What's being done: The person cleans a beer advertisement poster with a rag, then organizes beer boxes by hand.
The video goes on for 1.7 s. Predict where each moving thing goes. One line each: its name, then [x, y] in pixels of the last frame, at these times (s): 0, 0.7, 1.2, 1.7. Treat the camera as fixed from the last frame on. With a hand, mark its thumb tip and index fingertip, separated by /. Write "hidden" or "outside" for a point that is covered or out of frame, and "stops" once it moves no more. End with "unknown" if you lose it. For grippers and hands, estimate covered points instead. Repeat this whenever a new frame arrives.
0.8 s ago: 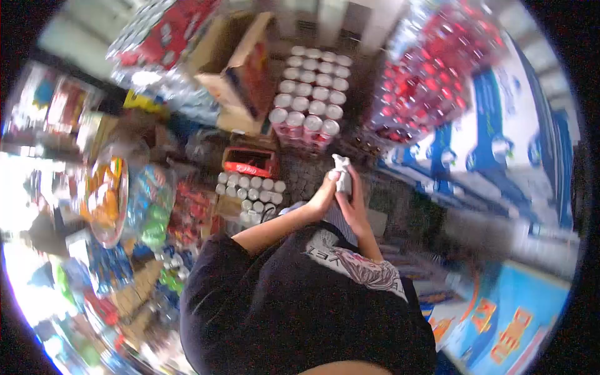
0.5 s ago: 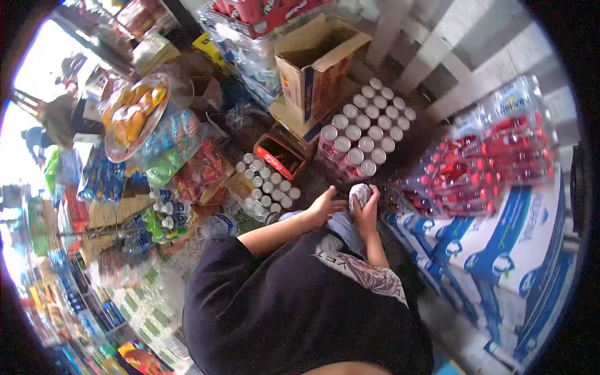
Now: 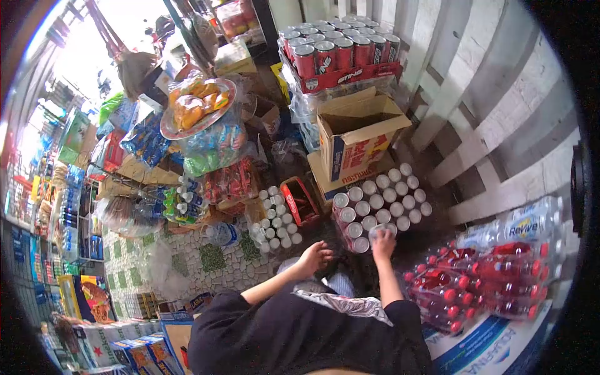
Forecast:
white-grey cleaning rag: [379, 232] [375, 206] [347, 217] [302, 223]
left hand: [319, 241]/[325, 246] [273, 261]/[280, 262] [253, 299]/[255, 302] [231, 317]/[236, 318]
right hand: [375, 238]/[382, 230] [376, 216]/[377, 206] [346, 221]/[354, 208] [300, 223]/[302, 222]

